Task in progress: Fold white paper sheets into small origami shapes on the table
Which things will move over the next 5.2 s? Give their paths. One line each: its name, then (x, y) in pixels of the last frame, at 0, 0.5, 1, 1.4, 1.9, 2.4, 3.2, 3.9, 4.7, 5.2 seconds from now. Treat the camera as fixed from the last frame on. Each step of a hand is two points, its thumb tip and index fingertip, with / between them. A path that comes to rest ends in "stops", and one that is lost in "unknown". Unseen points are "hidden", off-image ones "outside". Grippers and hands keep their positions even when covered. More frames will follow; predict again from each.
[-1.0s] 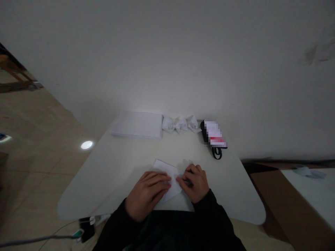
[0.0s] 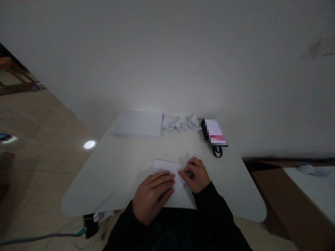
folded white paper sheet: (169, 174) (169, 175) (169, 175) (169, 175) (169, 177) (169, 180) (171, 183) (170, 183) (173, 180) (174, 179)
left hand: (172, 191)/(177, 184) (170, 191)/(178, 187) (170, 191)/(175, 186) (170, 193)/(179, 182) (171, 198)/(178, 187) (167, 200)/(178, 191) (164, 206)/(181, 189) (156, 197)/(162, 198) (168, 181)/(164, 180) (168, 190)/(171, 181)
right hand: (181, 172)/(185, 175) (180, 172)/(185, 175) (180, 172)/(185, 175) (180, 172)/(185, 176) (175, 173)/(182, 175) (182, 192)/(177, 189) (191, 191)/(184, 182) (186, 204)/(173, 197) (182, 204)/(171, 200) (179, 205)/(170, 200)

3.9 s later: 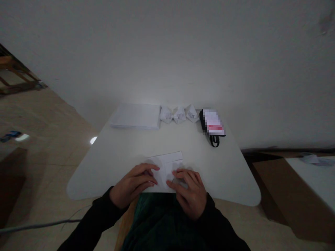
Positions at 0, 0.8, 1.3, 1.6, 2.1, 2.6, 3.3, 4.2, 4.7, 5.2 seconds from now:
folded white paper sheet: (165, 171) (167, 169) (168, 167) (163, 165) (161, 164) (160, 164) stops
left hand: (151, 183)/(156, 185) (163, 169)/(159, 169) (163, 178)/(165, 169) (163, 182)/(163, 170) (159, 181)/(157, 183) (159, 182)/(157, 184) (153, 177)/(159, 174) (154, 181)/(160, 175) stops
right hand: (180, 190)/(167, 183) (175, 190)/(164, 186) (173, 191)/(164, 186) (173, 174)/(173, 159) (170, 177)/(172, 179) (165, 167)/(170, 171) (163, 166)/(170, 170) (162, 167)/(169, 171) (162, 166)/(170, 171) (162, 164)/(170, 169)

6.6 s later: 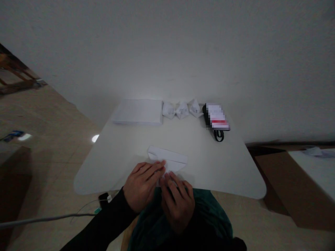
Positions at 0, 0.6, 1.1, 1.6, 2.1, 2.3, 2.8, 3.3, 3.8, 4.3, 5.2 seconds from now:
folded white paper sheet: (167, 161) (164, 166) (165, 166) (165, 166) (164, 165) (165, 165) (164, 163) (162, 163) (163, 163) (163, 162) (156, 168)
left hand: (158, 178)/(167, 172) (156, 170)/(155, 160) (159, 164)/(153, 165) (161, 166)/(155, 165) (160, 166)/(154, 164) (160, 167)/(154, 165) (159, 167)/(155, 162) (157, 166)/(155, 161) (156, 166)/(155, 161) (155, 167)/(154, 162) (140, 178)/(142, 167)

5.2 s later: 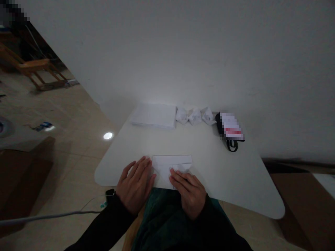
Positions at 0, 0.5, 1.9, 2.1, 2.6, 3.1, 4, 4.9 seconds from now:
folded white paper sheet: (169, 169) (173, 170) (176, 164) stops
left hand: (153, 177)/(156, 166) (172, 189)/(174, 185) (175, 179)/(176, 177) (175, 177)/(176, 162) (177, 164)/(172, 164) (176, 163)/(172, 162) stops
right hand: (179, 187)/(168, 179) (181, 181)/(183, 169) (181, 166)/(188, 166) (181, 166)/(187, 166) (181, 167)/(187, 166) (181, 168)/(187, 163) (181, 167)/(180, 160) (181, 168)/(178, 165)

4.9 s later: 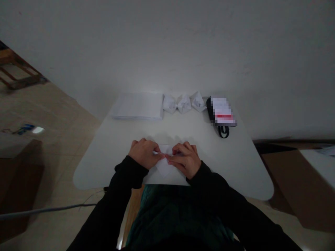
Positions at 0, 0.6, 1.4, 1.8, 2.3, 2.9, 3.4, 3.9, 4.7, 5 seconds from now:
folded white paper sheet: (165, 160) (164, 159) (161, 158) (161, 158) (160, 156) (160, 156) (159, 156) (172, 134) (174, 134) (174, 137)
left hand: (163, 155)/(158, 154) (163, 156)/(159, 150) (159, 196)/(166, 177) (155, 189)/(155, 176) (144, 158)/(146, 152) (142, 165)/(145, 154) (147, 164)/(149, 154) (169, 142)/(170, 123) (173, 143)/(171, 133) (174, 146)/(175, 133)
right hand: (168, 162)/(165, 159) (170, 161)/(164, 157) (172, 165)/(163, 156) (172, 164)/(164, 156) (172, 164)/(163, 156) (172, 163)/(163, 155) (171, 163)/(162, 155) (176, 140)/(177, 126) (177, 137)/(177, 129) (177, 136)/(177, 135)

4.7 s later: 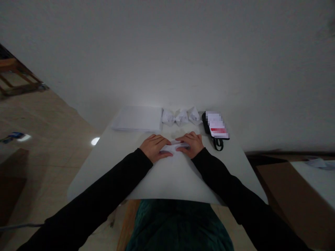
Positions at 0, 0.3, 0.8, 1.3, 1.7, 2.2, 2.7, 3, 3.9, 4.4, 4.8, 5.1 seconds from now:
folded white paper sheet: (174, 146) (174, 150) (171, 147) (171, 150) (170, 151) (169, 158) (173, 128) (185, 133) (182, 150) (180, 155) (179, 153) (176, 154)
left hand: (173, 155)/(171, 145) (173, 158)/(174, 146) (170, 159)/(172, 149) (165, 159)/(170, 150) (149, 161)/(155, 152) (173, 178)/(170, 152) (174, 137)/(170, 132) (184, 134)/(179, 121) (177, 152)/(182, 150) (178, 163)/(184, 153) (177, 164)/(178, 150) (173, 164)/(166, 147)
right hand: (176, 149)/(177, 141) (176, 149)/(176, 147) (173, 151)/(170, 151) (182, 150)/(175, 145) (189, 151)/(183, 145) (175, 158)/(174, 150) (187, 141)/(185, 132) (192, 139)/(190, 136) (185, 151)/(182, 152) (186, 157)/(180, 151) (192, 156)/(183, 150) (191, 156)/(187, 151)

